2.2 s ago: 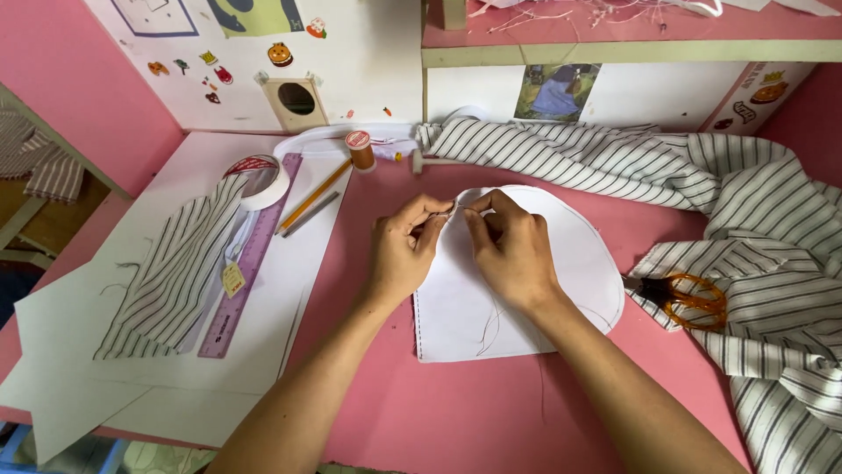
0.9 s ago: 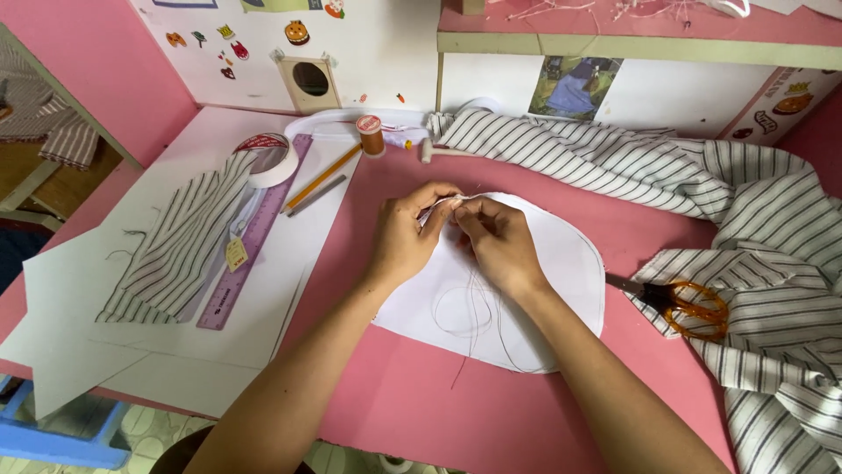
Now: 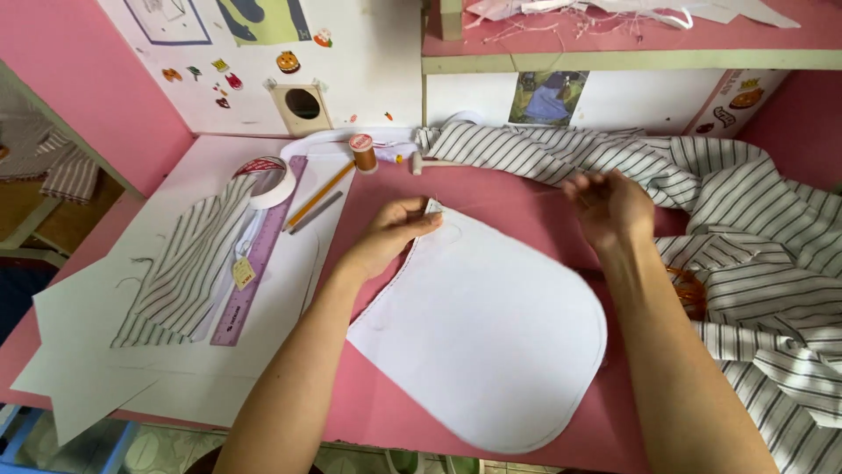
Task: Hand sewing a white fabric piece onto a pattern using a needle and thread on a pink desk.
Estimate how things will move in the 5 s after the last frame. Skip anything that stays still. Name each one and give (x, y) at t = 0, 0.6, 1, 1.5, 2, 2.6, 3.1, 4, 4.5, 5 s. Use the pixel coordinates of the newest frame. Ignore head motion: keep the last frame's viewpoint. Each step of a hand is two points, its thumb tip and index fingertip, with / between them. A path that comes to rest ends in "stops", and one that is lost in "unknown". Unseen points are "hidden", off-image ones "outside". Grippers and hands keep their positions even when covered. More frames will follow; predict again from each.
white rounded fabric piece with striped backing: (480, 323) (481, 356) (478, 355) (450, 296) (417, 296) (462, 354) (462, 359) (464, 324) stops
sewing needle with orange thread: (574, 182) (485, 178) (545, 165) (649, 165) (669, 171) (477, 198) (524, 175) (516, 168) (455, 207) (452, 211)
left hand: (440, 217)/(444, 212) (465, 243)/(455, 241) (464, 245)/(454, 242) (398, 197)/(392, 199) (340, 171)/(339, 181) (465, 245)/(455, 239) (463, 240)/(453, 241) (439, 211)/(440, 208) stops
right hand: (614, 174)/(605, 175) (486, 178)/(479, 181) (543, 168)/(541, 168) (634, 172)/(638, 176) (647, 182)/(653, 184) (482, 197)/(471, 203) (524, 174)/(522, 178) (512, 188)/(511, 179) (465, 217)/(463, 210) (462, 219)/(464, 220)

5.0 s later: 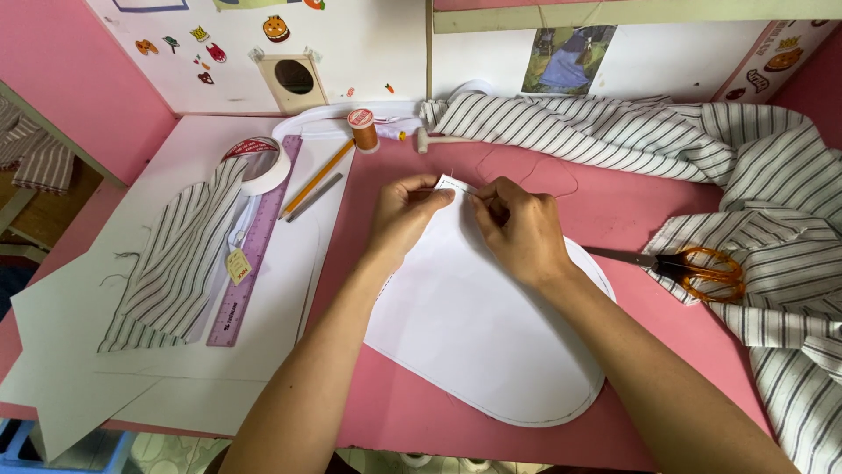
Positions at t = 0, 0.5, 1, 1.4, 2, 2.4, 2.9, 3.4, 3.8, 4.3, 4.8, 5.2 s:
white rounded fabric piece with striped backing: (484, 313) (485, 314) (485, 313) (487, 316) (499, 324) (487, 303) (488, 276) (404, 273) stops
sewing needle with orange thread: (467, 192) (467, 192) (468, 192) (468, 193) (471, 198) (482, 208) (509, 183) (484, 190) stops
left hand: (454, 195)/(452, 187) (458, 197)/(453, 190) (455, 197)/(454, 193) (454, 198)/(454, 196) (464, 206)/(467, 200) (448, 195)/(445, 191) (443, 191)/(441, 163) (492, 181)/(488, 213) (475, 217)/(480, 218) (471, 223)/(491, 209) (465, 224)/(491, 191) (466, 225)/(491, 190)
right hand: (478, 201)/(481, 201) (479, 204)/(481, 204) (481, 203)/(480, 206) (480, 204)/(481, 208) (484, 204)/(482, 208) (486, 212)/(487, 210) (513, 185)/(510, 182) (487, 190)/(487, 192) (484, 193)/(493, 202) stops

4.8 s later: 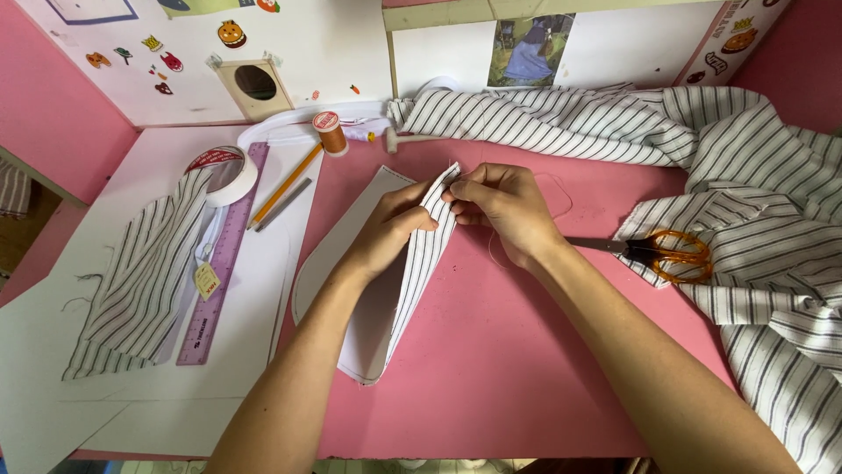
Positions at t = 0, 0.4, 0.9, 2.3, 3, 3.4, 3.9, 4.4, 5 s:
white rounded fabric piece with striped backing: (378, 276) (379, 277) (380, 276) (380, 276) (385, 279) (397, 282) stops
left hand: (433, 222)/(457, 187) (433, 223)/(457, 186) (434, 224)/(458, 188) (436, 190)/(457, 167) (454, 197)/(461, 168) (469, 206)/(464, 172) (474, 211)/(466, 180) (467, 204)/(448, 177) (446, 187)/(447, 180)
right hand: (448, 190)/(456, 197) (448, 190)/(456, 195) (448, 190)/(455, 196) (450, 189)/(459, 194) (452, 185)/(457, 191) (448, 186)/(449, 194) (450, 188)/(449, 196) (463, 179)/(455, 192) (462, 172)/(465, 172)

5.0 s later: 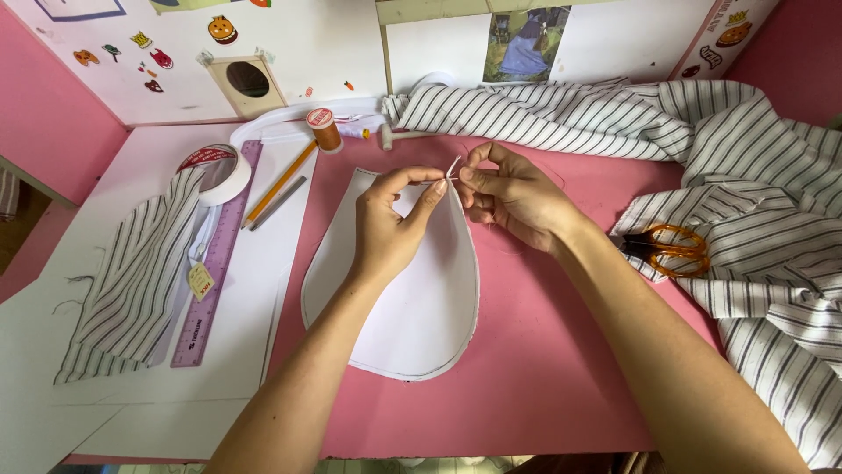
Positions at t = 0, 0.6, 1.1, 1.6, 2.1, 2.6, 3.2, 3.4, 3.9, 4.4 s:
white rounded fabric piece with striped backing: (392, 279) (395, 280) (390, 281) (450, 295) (477, 275) (486, 271) (490, 280) (499, 283) (461, 259) (454, 236)
sewing needle with orange thread: (447, 179) (453, 184) (436, 188) (434, 192) (430, 204) (395, 200) (436, 192) (436, 176) (432, 203) (460, 180)
left hand: (443, 184)/(444, 177) (450, 189)/(451, 182) (432, 192)/(431, 184) (431, 196)/(435, 194) (424, 203)/(429, 195) (395, 204)/(398, 197) (434, 202)/(430, 190) (407, 169)/(407, 141) (403, 179)/(403, 182) (381, 170)/(381, 164)
right hand: (459, 168)/(462, 168) (457, 176)/(465, 170) (439, 200)/(457, 150) (459, 205)/(459, 146) (471, 192)/(481, 156) (493, 187)/(502, 157) (442, 197)/(444, 186) (440, 173)/(431, 181) (443, 191)/(442, 203) (471, 181)/(466, 194)

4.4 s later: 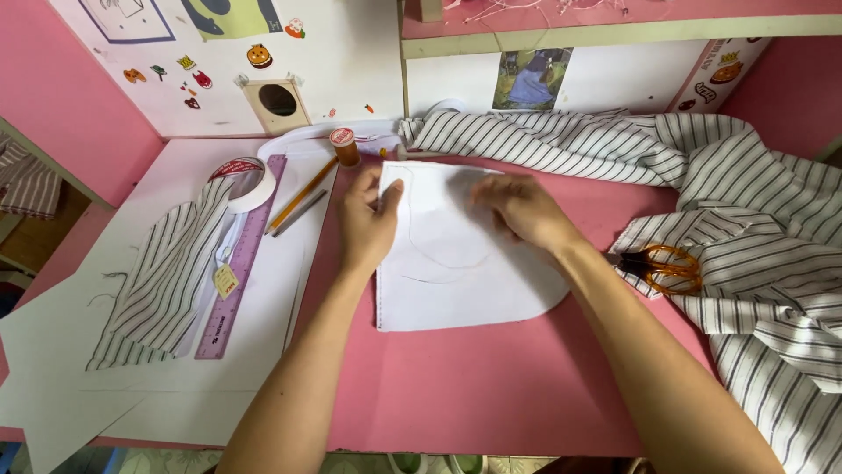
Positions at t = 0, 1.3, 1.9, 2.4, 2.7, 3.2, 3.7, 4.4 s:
white rounded fabric piece with striped backing: (463, 248) (428, 227) (477, 256) (474, 247) (464, 242) (472, 249) (494, 268) (495, 269)
sewing needle with orange thread: (470, 198) (467, 317) (444, 196) (439, 269) (440, 312) (425, 324) (446, 191) (443, 191)
left hand: (397, 186)/(397, 180) (349, 175)/(351, 170) (419, 189)/(424, 185) (401, 187)/(409, 181) (389, 182)/(395, 176) (426, 175)/(414, 193) (437, 191)/(433, 192) (439, 193)/(431, 189)
right hand: (480, 198)/(475, 210) (473, 323)/(478, 330) (451, 210)/(442, 214) (445, 261)/(439, 271) (451, 313)/(441, 319) (435, 328)/(420, 329) (453, 199)/(441, 217) (453, 201)/(442, 223)

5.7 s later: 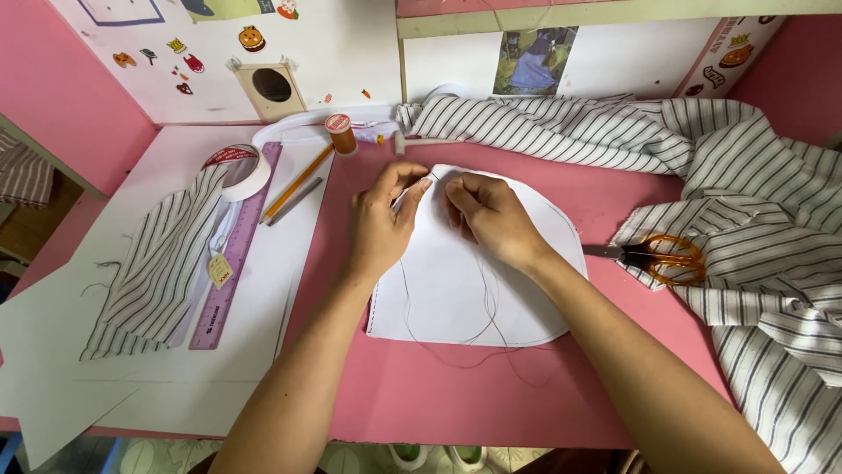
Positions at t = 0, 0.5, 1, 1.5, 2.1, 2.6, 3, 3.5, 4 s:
white rounded fabric piece with striped backing: (471, 263) (483, 274) (511, 284) (468, 288) (438, 327) (446, 344) (440, 351) (426, 329) (437, 337)
sewing needle with orange thread: (438, 178) (446, 181) (463, 179) (563, 143) (542, 130) (477, 166) (522, 148) (677, 140) (480, 157)
left hand: (425, 180)/(426, 173) (436, 188)/(444, 186) (451, 203)/(454, 205) (422, 189)/(426, 191) (423, 206)/(426, 198) (443, 218)/(446, 208) (443, 219)/(445, 214) (409, 203)/(397, 219) (423, 210)/(425, 209)
right hand: (454, 187)/(444, 213) (454, 191)/(442, 211) (462, 178)/(454, 179) (570, 135)/(567, 143) (546, 132)/(534, 136) (479, 164)/(466, 170) (526, 147)/(517, 158) (672, 131)/(667, 137) (482, 156)/(477, 166)

